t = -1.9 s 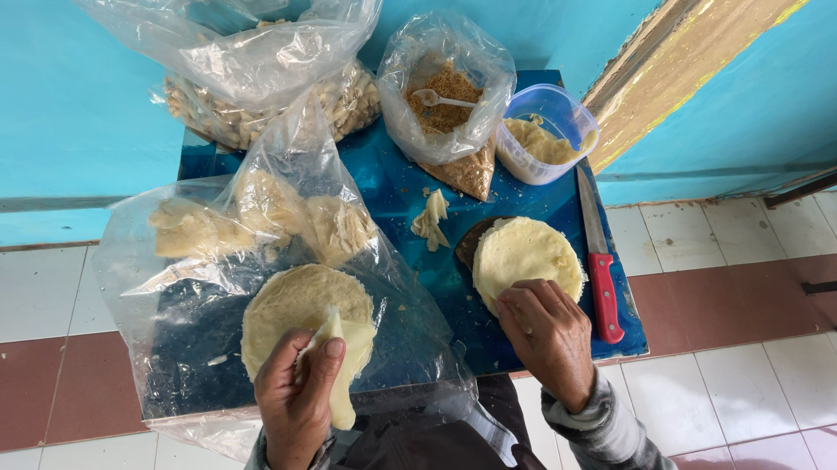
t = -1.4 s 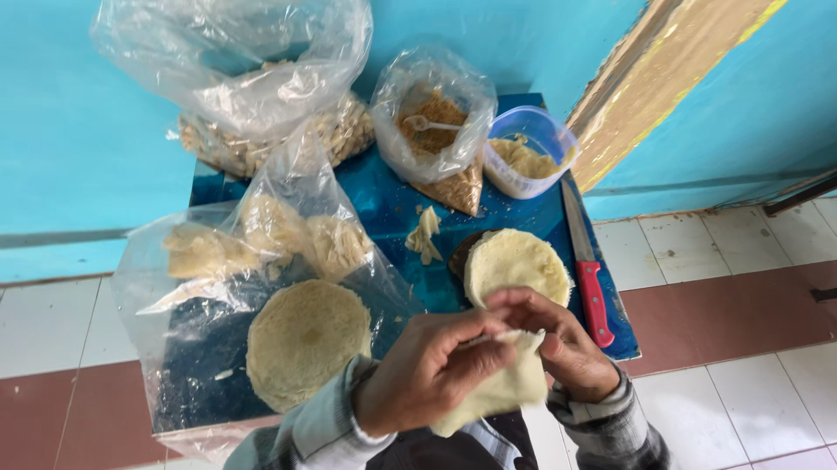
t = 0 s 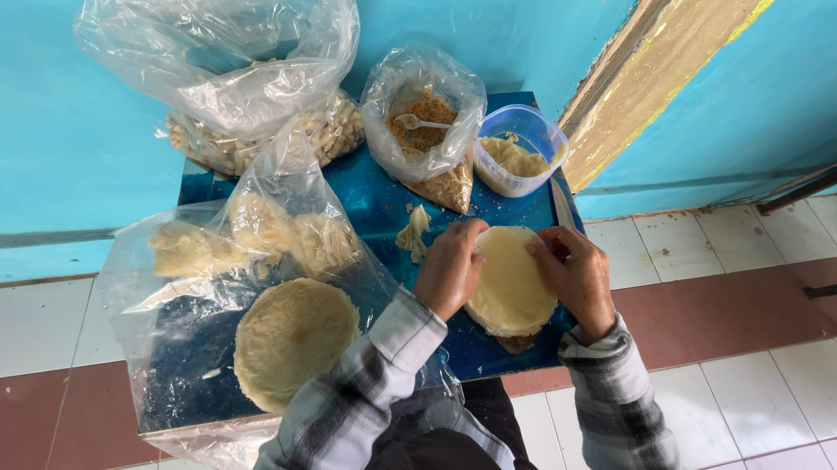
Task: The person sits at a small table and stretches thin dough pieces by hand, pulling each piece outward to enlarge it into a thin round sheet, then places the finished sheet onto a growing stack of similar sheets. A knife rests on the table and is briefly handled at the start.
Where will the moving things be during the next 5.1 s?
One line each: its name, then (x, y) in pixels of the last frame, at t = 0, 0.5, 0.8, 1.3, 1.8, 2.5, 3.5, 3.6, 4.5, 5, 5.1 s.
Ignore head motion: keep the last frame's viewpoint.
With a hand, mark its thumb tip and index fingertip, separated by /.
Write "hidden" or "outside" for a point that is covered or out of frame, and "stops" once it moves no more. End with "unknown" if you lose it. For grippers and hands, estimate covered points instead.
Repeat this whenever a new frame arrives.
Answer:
thin round dough sheet: (296, 339) (296, 339) (296, 339) (295, 340) (290, 334) (300, 328) (320, 263) (318, 256) (527, 289) (511, 280) (511, 278)
left hand: (483, 258)/(484, 227) (477, 312)/(480, 294) (369, 368)/(364, 347) (309, 383)/(300, 383) (308, 386)/(297, 378) (298, 341)/(288, 339) (300, 281)/(285, 271) (293, 269)/(282, 265) (509, 258)/(506, 248) (484, 272)/(485, 231) (484, 268)/(485, 229)
right hand: (532, 246)/(540, 236) (531, 288)/(531, 275) (458, 324)/(452, 306) (338, 373)/(333, 363) (323, 369)/(325, 357) (317, 313)/(321, 301) (331, 238)/(335, 225) (332, 228)/(336, 216) (557, 258)/(556, 251) (534, 244)/(539, 236) (531, 243)/(536, 234)

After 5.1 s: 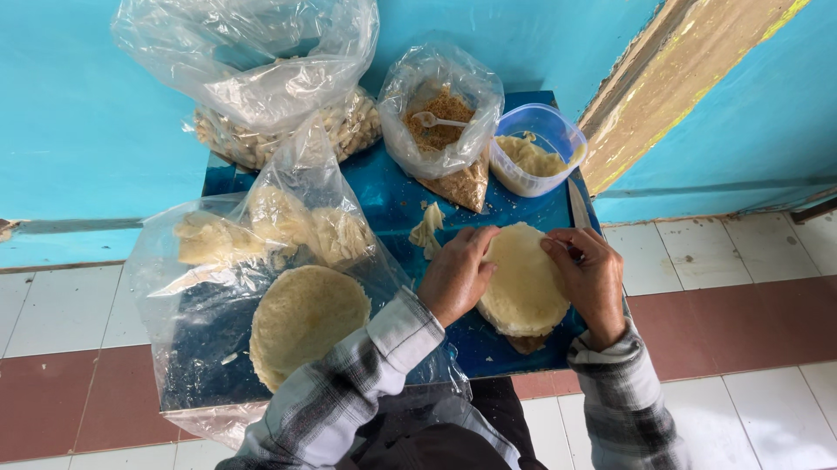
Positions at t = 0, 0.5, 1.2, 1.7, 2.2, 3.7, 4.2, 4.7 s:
thin round dough sheet: (309, 324) (309, 324) (306, 327) (306, 324) (312, 322) (339, 219) (344, 319) (355, 331)
left hand: (496, 267)/(498, 227) (455, 345)/(455, 313) (319, 369)/(314, 370) (310, 362)/(303, 361) (315, 340)/(311, 343) (320, 338)/(264, 283) (316, 333)/(351, 318) (332, 373)/(347, 358)
right hand: (545, 243)/(551, 234) (548, 277)/(545, 267) (350, 360)/(344, 346) (337, 371)/(338, 358) (337, 355)/(342, 332) (362, 180)/(370, 173) (364, 375)/(350, 344) (356, 396)/(357, 376)

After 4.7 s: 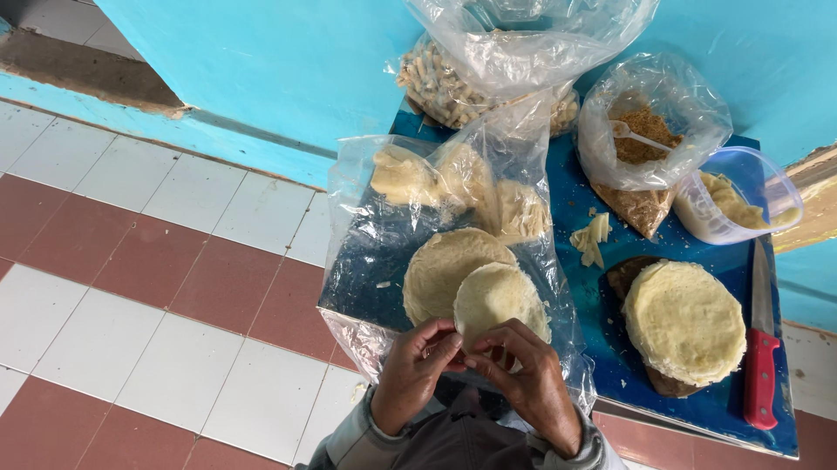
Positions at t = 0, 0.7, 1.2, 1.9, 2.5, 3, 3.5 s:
thin round dough sheet: (500, 305) (502, 304) (545, 341) (650, 346) (680, 307) (667, 324) (667, 323)
thin round dough sheet: hidden hidden (528, 318) (554, 326) (453, 290) (470, 296) (485, 308)
left hand: (456, 334)/(468, 327) (496, 350)/(501, 335) (541, 324)/(543, 319) (524, 297)/(526, 306) (435, 281)/(444, 268) (456, 283)/(466, 282) (476, 293)/(483, 297)
right hand: (472, 364)/(478, 346) (501, 354)/(516, 332) (563, 332)/(567, 319) (698, 329)/(693, 327) (748, 280)/(738, 274) (706, 298)/(706, 290) (718, 298)/(725, 287)

